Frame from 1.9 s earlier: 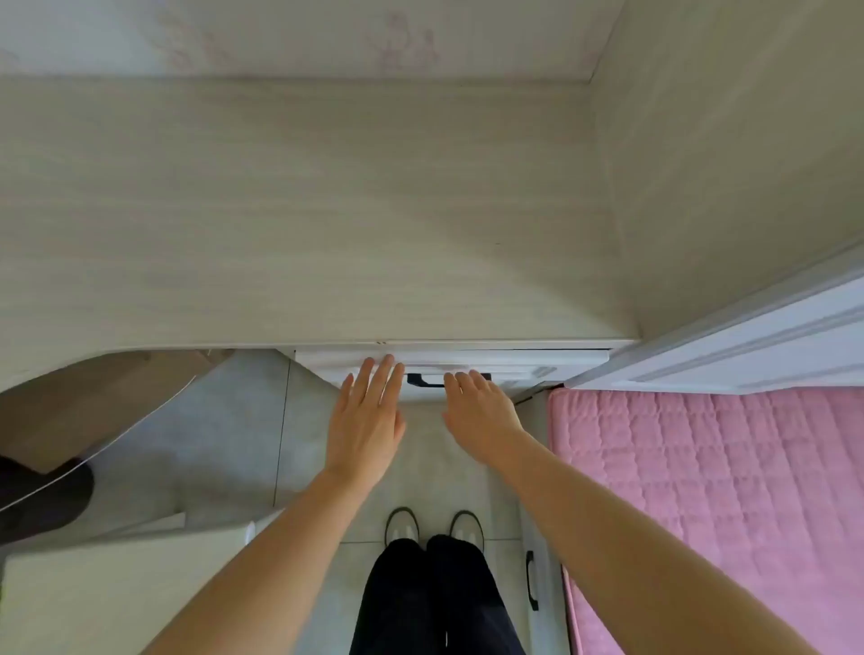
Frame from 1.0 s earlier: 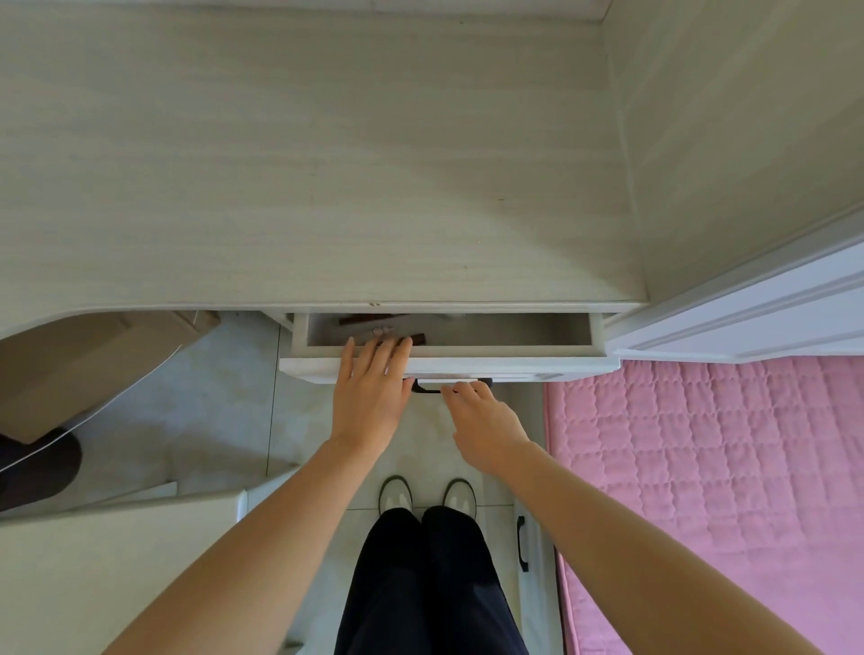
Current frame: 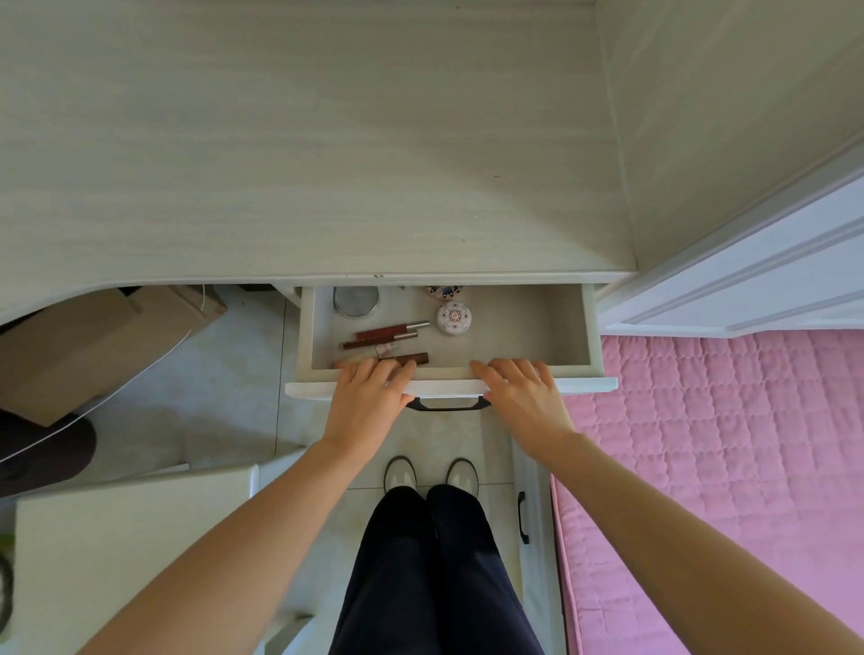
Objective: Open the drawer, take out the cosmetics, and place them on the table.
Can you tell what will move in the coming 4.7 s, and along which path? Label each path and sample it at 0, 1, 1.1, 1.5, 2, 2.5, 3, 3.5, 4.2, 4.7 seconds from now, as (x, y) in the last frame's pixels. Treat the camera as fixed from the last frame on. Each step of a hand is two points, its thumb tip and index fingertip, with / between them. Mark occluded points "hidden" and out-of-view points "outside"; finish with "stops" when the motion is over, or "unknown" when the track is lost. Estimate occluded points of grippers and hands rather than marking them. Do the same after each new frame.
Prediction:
white wooden drawer with black handle: (450, 343) (453, 387) stops
round silver compact with ring: (356, 298) (356, 298) (356, 298) (356, 298) (356, 298) (364, 360) (370, 366) (383, 371) (358, 330) (289, 153)
ornate blue and rose-gold compact: (443, 290) (443, 290) (443, 290) (443, 290) (443, 290) (441, 341) (434, 345) (450, 357) (459, 303) (391, 141)
left hand: (402, 400)/(404, 366) (408, 519)/(408, 477) (412, 514)/(408, 475) (395, 418)/(390, 396) (372, 380)/(355, 348) (381, 387)/(356, 360) (393, 396)/(365, 367) (407, 374)/(381, 358) (356, 314)/(338, 295) (300, 156)/(287, 137)
right hand: (499, 407)/(482, 371) (503, 515)/(488, 475) (497, 509)/(486, 470) (483, 425)/(477, 399) (456, 355)/(479, 350) (434, 359)/(463, 341) (436, 362)/(450, 337) (451, 360)/(454, 334) (466, 307)/(467, 267) (403, 153)/(408, 119)

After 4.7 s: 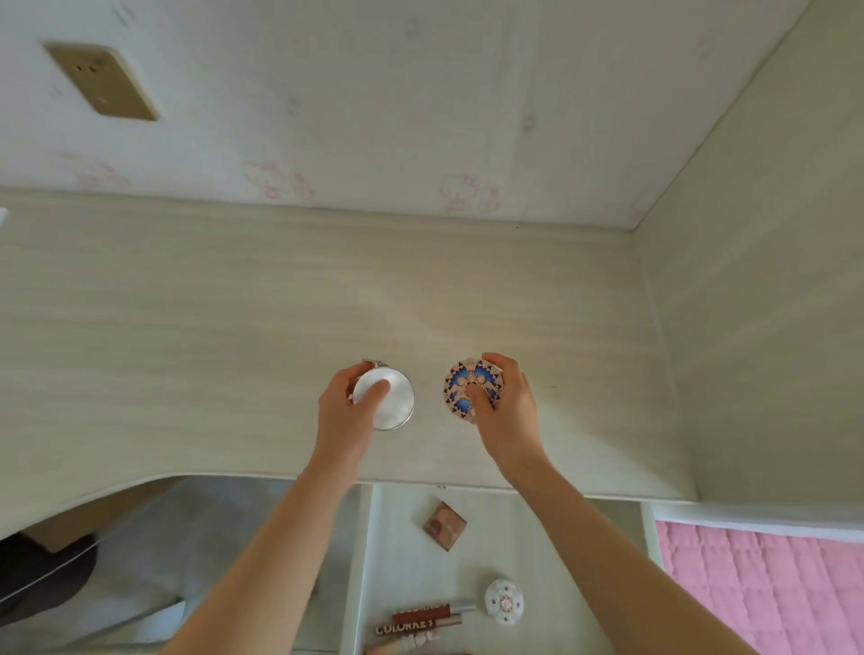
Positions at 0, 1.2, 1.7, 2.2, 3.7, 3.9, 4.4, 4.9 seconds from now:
round silver compact with ring: (383, 398) (388, 338) (388, 336) (387, 319) stops
ornate blue and rose-gold compact: (474, 389) (441, 340) (441, 338) (439, 319) stops
square brown eyeshadow palette: (444, 525) (444, 525) (444, 525) (444, 525) (444, 525) (448, 522) (449, 525) (454, 571)
small white patterned jar: (505, 601) (505, 601) (505, 601) (505, 601) (505, 601) (501, 598) (496, 601) (527, 610)
left hand: (386, 384)/(375, 363) (390, 319)/(383, 315) (402, 350)/(381, 318) (398, 332)/(379, 301) (449, 562)/(446, 518) (447, 530)/(430, 495) (455, 540)/(440, 515) (456, 569)/(444, 550)
right hand: (478, 386)/(484, 355) (445, 334)/(451, 313) (423, 353)/(451, 320) (433, 335)/(439, 297) (508, 608)/(516, 561) (502, 603)/(514, 557) (492, 608)/(508, 579) (516, 617)/(526, 586)

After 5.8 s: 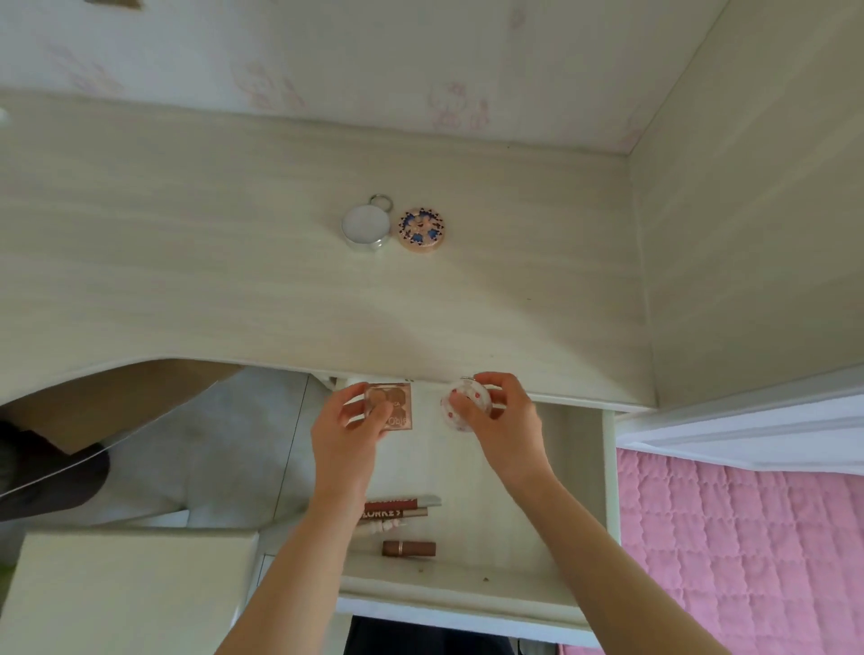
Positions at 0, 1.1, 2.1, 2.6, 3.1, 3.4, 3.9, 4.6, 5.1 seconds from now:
square brown eyeshadow palette: (389, 406) (362, 326) (368, 317) (370, 283) (372, 268) (363, 264) stops
small white patterned jar: (467, 405) (416, 324) (417, 327) (412, 284) (415, 271) stops
left hand: (386, 402)/(371, 386) (360, 316)/(345, 305) (376, 325)/(374, 304) (374, 292)/(375, 272) (378, 281)/(378, 257) (376, 293)/(372, 266) (392, 421)/(400, 400) (389, 513)/(387, 499) (372, 514)/(375, 507)
right hand: (456, 391)/(474, 377) (400, 317)/(412, 298) (410, 347)/(411, 296) (402, 299)/(410, 256) (404, 289)/(413, 242) (421, 311)/(441, 265) (454, 431)/(462, 386) (437, 507)/(433, 490) (418, 512)/(408, 489)

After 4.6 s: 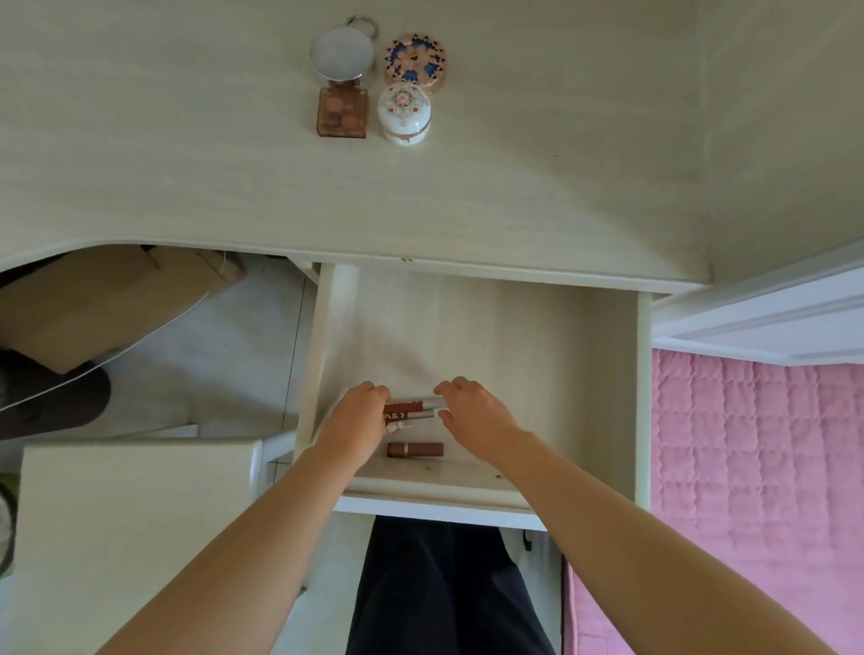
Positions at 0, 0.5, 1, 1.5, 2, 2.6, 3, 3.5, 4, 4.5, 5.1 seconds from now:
red lip gloss with silver cap: (408, 406) (403, 407) (425, 389) (450, 379) (444, 413) (421, 440) (429, 441) (460, 429) (521, 418) (566, 368) (565, 180)
slim brown Colorkey tube with gold cap: (398, 416) (398, 416) (398, 423) (399, 424) (390, 390) (386, 408) (387, 413) (385, 388) (408, 399) (441, 353) (463, 163)
peach tube with decorated cap: (391, 427) (391, 427) (391, 427) (391, 427) (391, 427) (391, 427) (389, 431) (394, 397) (422, 409) (462, 360) (480, 173)
brown lipstick with gold band: (416, 450) (416, 450) (416, 450) (416, 450) (416, 450) (414, 451) (423, 454) (452, 437) (503, 419) (547, 357) (545, 174)
left hand: (392, 413)/(389, 400) (374, 416)/(377, 410) (379, 416)/(385, 412) (376, 414)/(396, 404) (380, 404)/(386, 392) (376, 430)/(379, 424) (386, 439)/(376, 431) (399, 394)/(391, 402) (424, 386)/(429, 392) (459, 339)/(466, 331) (479, 147)/(483, 155)
right hand: (445, 406)/(440, 390) (423, 414)/(413, 391) (454, 412)/(433, 382) (459, 396)/(450, 370) (433, 420)/(443, 427) (415, 449)/(423, 443) (420, 451)/(435, 450) (453, 439)/(460, 439) (506, 423)/(498, 399) (551, 357)/(550, 335) (551, 165)/(553, 151)

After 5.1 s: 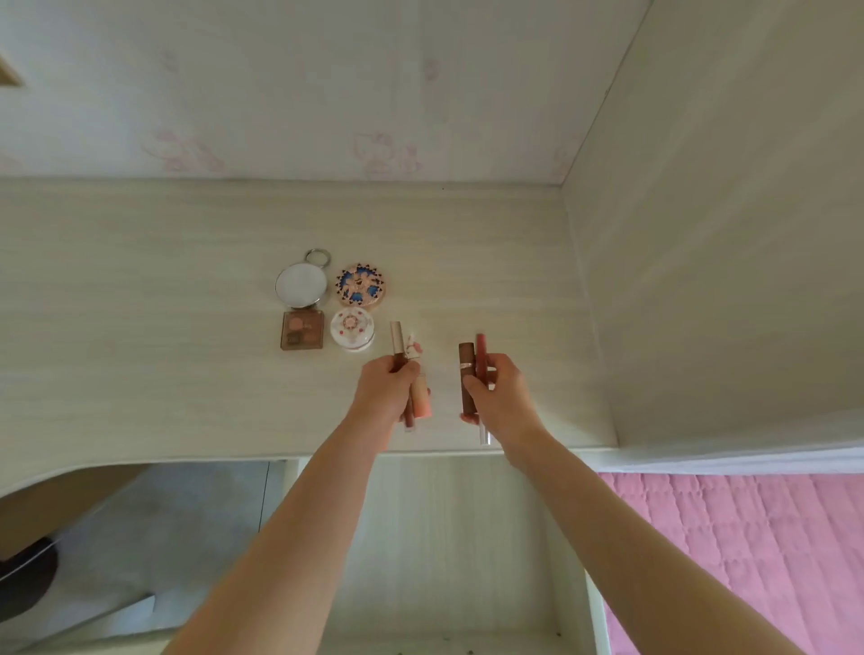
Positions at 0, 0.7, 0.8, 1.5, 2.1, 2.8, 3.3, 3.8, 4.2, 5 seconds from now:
white wooden drawer with black handle: (439, 560) (439, 560) (439, 560) (439, 560) (439, 560) (439, 560) (439, 560) (439, 560) (442, 546) (440, 535)
red lip gloss with silver cap: (483, 386) (455, 320) (454, 319) (456, 323) stops
slim brown Colorkey tube with gold cap: (402, 373) (411, 302) (412, 302) (408, 312) stops
peach tube with decorated cap: (417, 378) (422, 314) stops
brown lipstick with gold band: (468, 378) (444, 317) (442, 317) stops
left hand: (413, 363)/(418, 365) (420, 300)/(414, 310) (420, 299)/(414, 308) (407, 312)/(402, 313) (403, 312)/(401, 310) (410, 479)/(413, 448) outside/(400, 596) outside outside outside/(380, 654)
right hand: (471, 374)/(472, 359) (443, 308)/(448, 310) (441, 306)/(447, 310) (448, 309)/(454, 314) (460, 310)/(458, 307) (485, 464)/(480, 427) (472, 649)/(472, 596) outside outside outside

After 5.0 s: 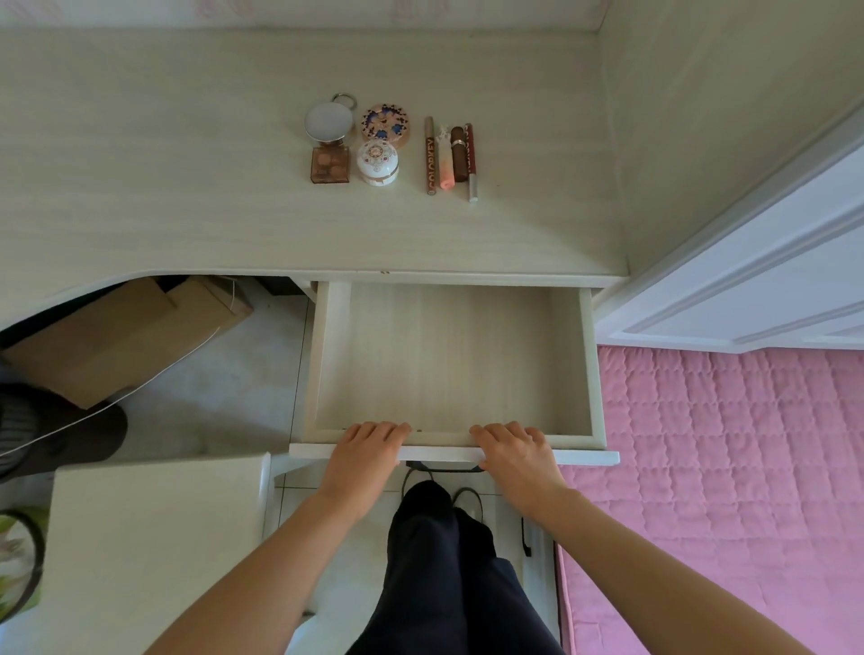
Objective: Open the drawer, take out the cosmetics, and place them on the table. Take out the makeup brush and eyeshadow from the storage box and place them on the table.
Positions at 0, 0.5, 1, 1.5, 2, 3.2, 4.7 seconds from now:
white wooden drawer with black handle: (455, 374) (456, 352) (453, 328) (451, 318) (453, 323) (453, 290) (511, 319)
left hand: (385, 486)/(399, 442) (386, 426)/(400, 385) (392, 343)/(404, 318) (378, 338)/(381, 337) (372, 325)/(365, 334) (370, 300)/(372, 290) (680, 531)/(750, 529)
right hand: (501, 494)/(486, 451) (500, 433)/(485, 391) (485, 352)/(473, 322) (532, 356)/(529, 345) (541, 336)/(542, 347) (550, 308)/(539, 296) (634, 593)/(708, 619)

